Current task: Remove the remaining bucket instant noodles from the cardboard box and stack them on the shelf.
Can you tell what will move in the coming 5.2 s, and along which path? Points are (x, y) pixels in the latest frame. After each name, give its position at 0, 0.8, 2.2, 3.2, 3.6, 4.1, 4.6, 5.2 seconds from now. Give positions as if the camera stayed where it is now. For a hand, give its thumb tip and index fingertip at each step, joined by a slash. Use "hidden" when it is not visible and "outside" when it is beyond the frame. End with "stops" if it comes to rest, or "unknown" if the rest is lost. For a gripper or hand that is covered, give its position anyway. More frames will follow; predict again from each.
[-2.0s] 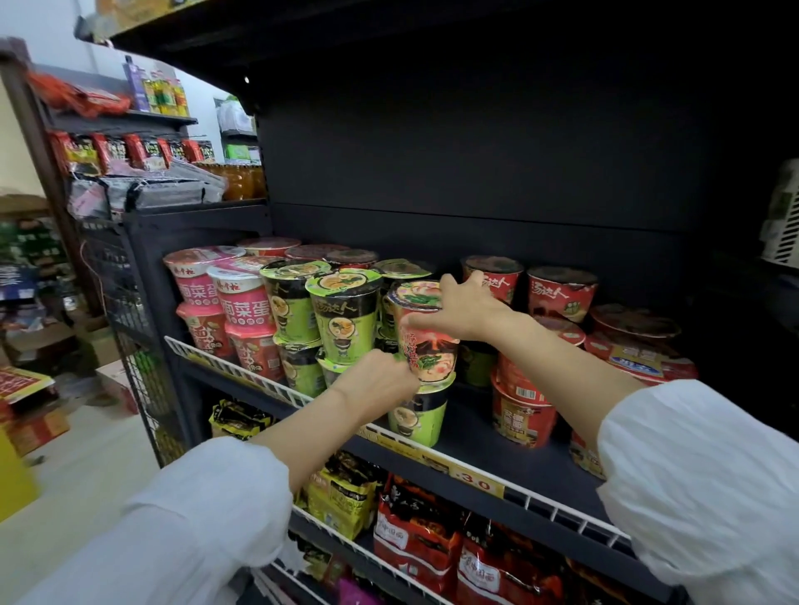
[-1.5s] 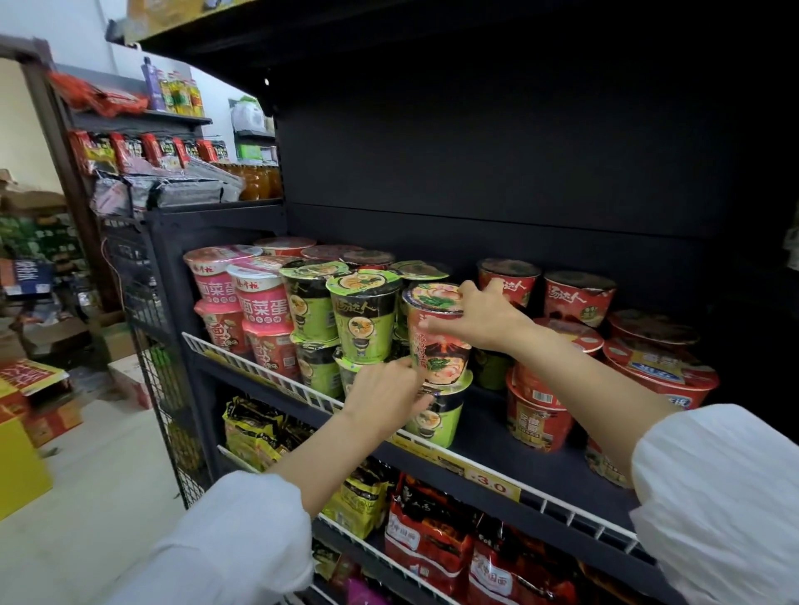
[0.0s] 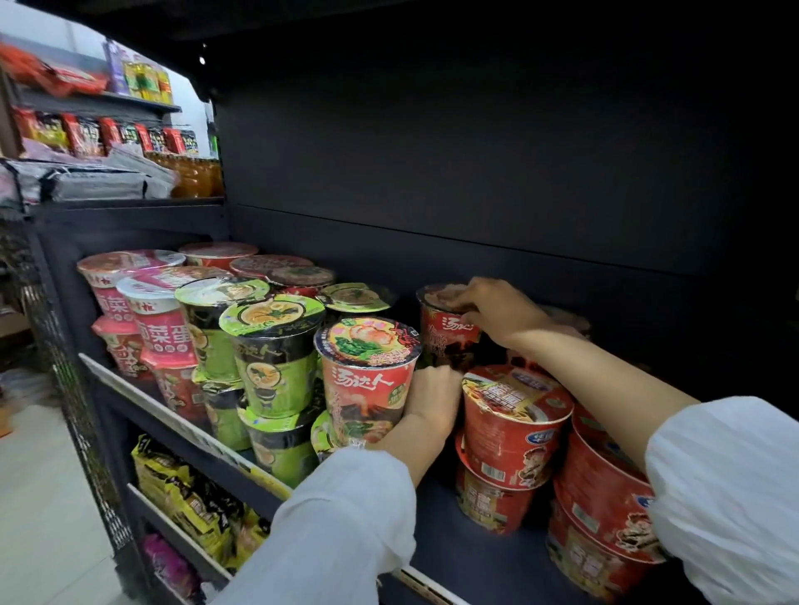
red Tang Daren noodle cup: (448, 324) (431, 343) (427, 353) (444, 358) stops
green and black noodle cup: (452, 377) (420, 407) (451, 430) (445, 472) (449, 471) (433, 461) stops
red-orange noodle bucket: (513, 424) (513, 424) (513, 424) (513, 424) (513, 424) (513, 424) (513, 424) (519, 441)
left hand: (443, 378)/(447, 386) (429, 407)/(439, 400) (421, 424)/(432, 412) (429, 412)/(437, 411) (419, 424)/(434, 409) (393, 436)/(415, 420) (410, 443)/(416, 431) (458, 464)/(467, 472)
right hand: (461, 312)/(445, 299) (451, 343)/(437, 302) (442, 356)/(438, 313) (453, 353)/(449, 312) (455, 367)/(455, 300) (469, 339)/(457, 318) (462, 343)/(457, 316) (484, 439)/(491, 358)

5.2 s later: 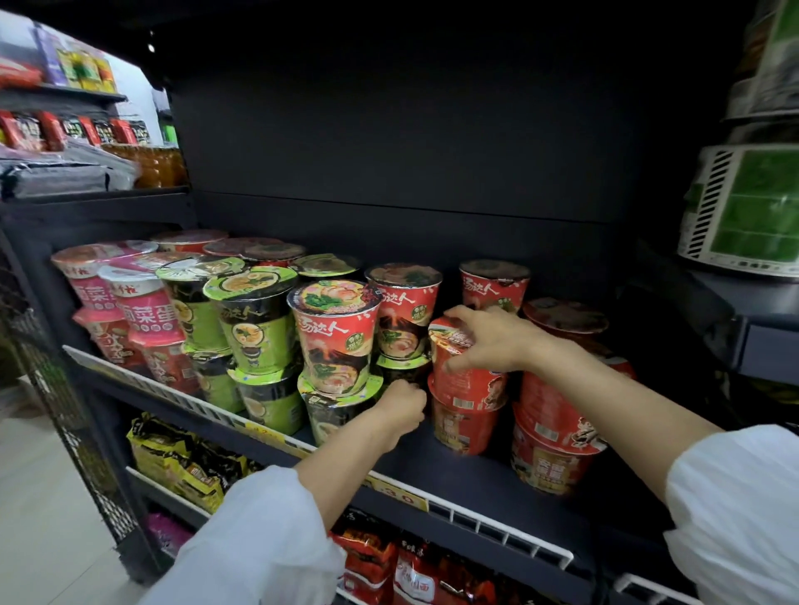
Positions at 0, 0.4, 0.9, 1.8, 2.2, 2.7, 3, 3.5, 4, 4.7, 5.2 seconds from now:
red-orange noodle bucket: (468, 365) (473, 360) (439, 387) (428, 391) (425, 391) (425, 390) (427, 392) (432, 396) stops
red-orange noodle bucket: (464, 427) (470, 423) (438, 460) (427, 465) stops
red Tang Daren noodle cup: (494, 287) (494, 287) (494, 287) (494, 287) (494, 287) (494, 287) (494, 287) (490, 302) (492, 296) (485, 304) (482, 293)
dark red noodle cup: hidden hidden hidden hidden hidden hidden hidden (489, 370) (489, 370) (489, 370) (488, 354)
left hand: (424, 396)/(431, 401) (435, 380)/(440, 402) (395, 420)/(404, 442) (379, 439)/(392, 453) (379, 439)/(389, 452) (395, 445)/(402, 449) (393, 444)/(405, 455) (440, 320)/(413, 358) (458, 351)/(455, 326) (471, 319)/(458, 335) (471, 329)/(467, 325)
right hand: (440, 367)/(444, 304) (444, 362)/(452, 308) (406, 385)/(416, 329) (409, 379)/(444, 357) (394, 387)/(466, 334) (371, 368)/(448, 351) (386, 348)/(453, 354) (504, 306)/(494, 331) (483, 333)/(489, 345) (481, 287)/(472, 256) (486, 292)/(485, 262)

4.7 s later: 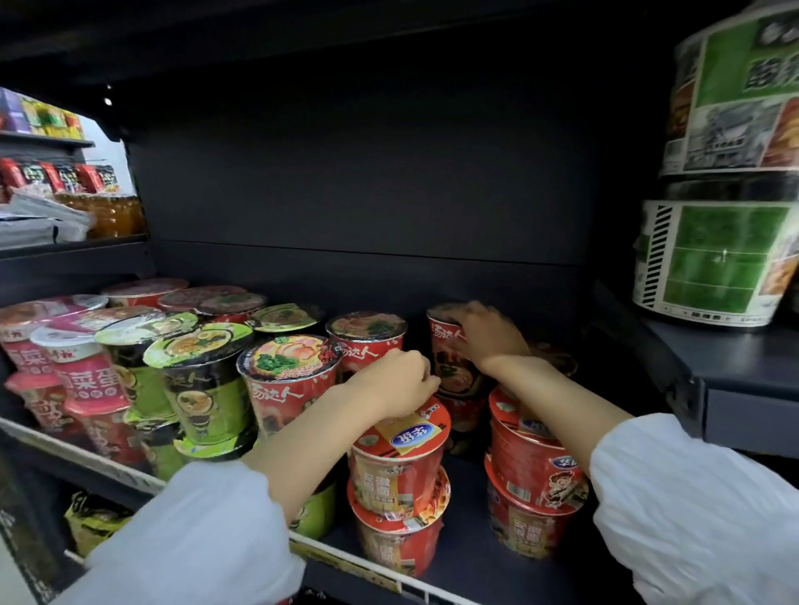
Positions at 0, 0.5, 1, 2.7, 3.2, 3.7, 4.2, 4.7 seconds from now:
red Tang Daren noodle cup: (456, 347) (455, 333) (454, 329) (450, 332) (444, 337) (455, 353) stops
dark red noodle cup: (462, 418) (460, 403) (462, 411) hidden (461, 444) (465, 438) (465, 435) hidden
left hand: (437, 372)/(425, 389) (441, 377)/(438, 372) (461, 396)/(469, 382) unknown
right hand: (448, 334)/(437, 302) (454, 338)/(451, 307) (455, 332)/(446, 312) (439, 333)/(446, 309) (429, 348)/(434, 322) (445, 358)/(454, 324) (436, 360)/(455, 329) (515, 399)/(526, 357)

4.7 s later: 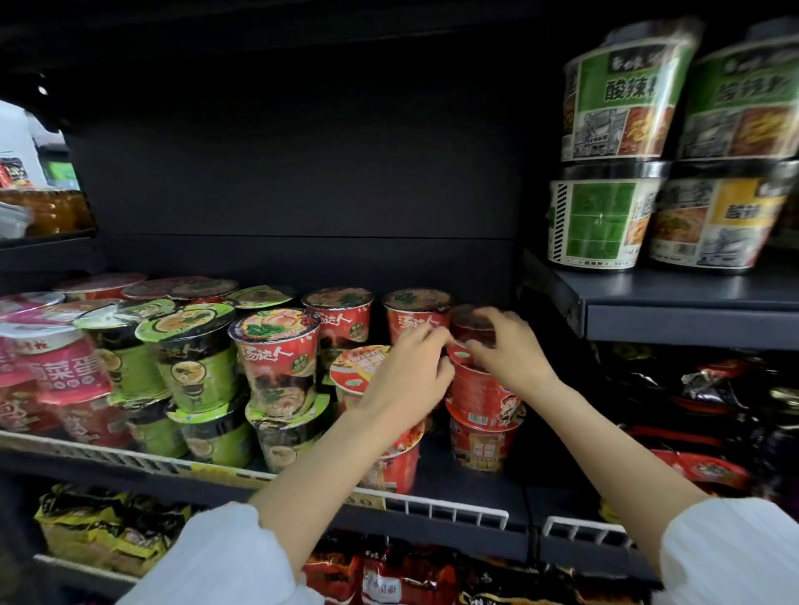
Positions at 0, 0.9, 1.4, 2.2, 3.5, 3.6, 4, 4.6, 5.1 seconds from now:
red-orange noodle bucket: (484, 389) (481, 385) (477, 417) (475, 405) stops
red-orange noodle bucket: (482, 444) (473, 454) (466, 482) stops
red-orange noodle bucket: (469, 322) (469, 322) (469, 322) (469, 322) (485, 323) (481, 319) (485, 325) (489, 338) (491, 338)
left hand: (448, 346)/(454, 331) (480, 379)/(482, 351) (518, 404)/(501, 360) (472, 413)/(491, 384) (468, 331)/(472, 330) (469, 338)/(471, 338) (463, 339)/(472, 331) (464, 324)/(469, 328) (475, 339)/(476, 341)
right hand: (465, 341)/(473, 310) (453, 449)/(496, 390) (450, 484)/(484, 419) (467, 487)/(493, 419) (489, 331)/(486, 312) (479, 329)/(476, 304) (484, 322)/(481, 318) (494, 340)/(489, 341) (504, 351)/(490, 346)

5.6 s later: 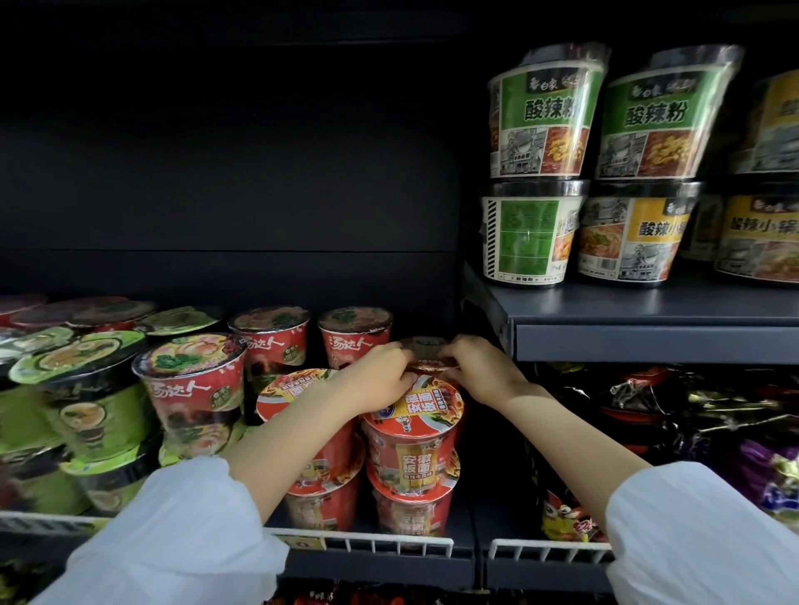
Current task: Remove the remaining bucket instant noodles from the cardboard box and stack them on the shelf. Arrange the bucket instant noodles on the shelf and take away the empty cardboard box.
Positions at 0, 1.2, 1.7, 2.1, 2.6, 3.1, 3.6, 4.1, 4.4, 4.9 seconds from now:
left hand: (417, 369)/(414, 358) (401, 387)/(402, 374) (399, 407)/(400, 392) outside unknown
right hand: (440, 367)/(433, 353) (416, 377)/(415, 367) (440, 416)/(426, 398) outside unknown

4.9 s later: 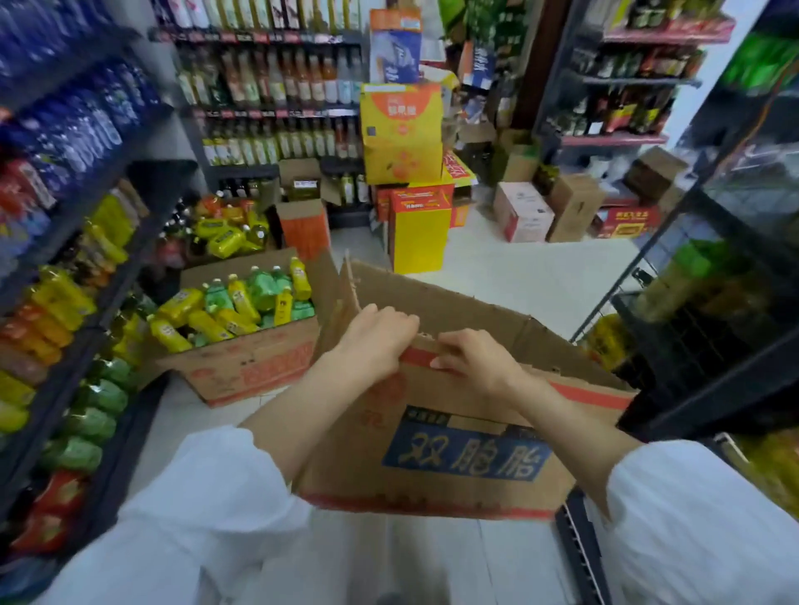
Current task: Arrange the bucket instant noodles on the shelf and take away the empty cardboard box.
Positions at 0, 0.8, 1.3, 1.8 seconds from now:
open cardboard box: (462, 393) (453, 204) (451, 167) (443, 189)
left hand: (400, 345)/(410, 330) (405, 155)/(411, 147) (405, 151)/(408, 138) (389, 170)/(392, 160)
right hand: (429, 362)/(448, 362) (426, 155)/(428, 159) (418, 137)/(420, 141) (418, 172)/(412, 164)

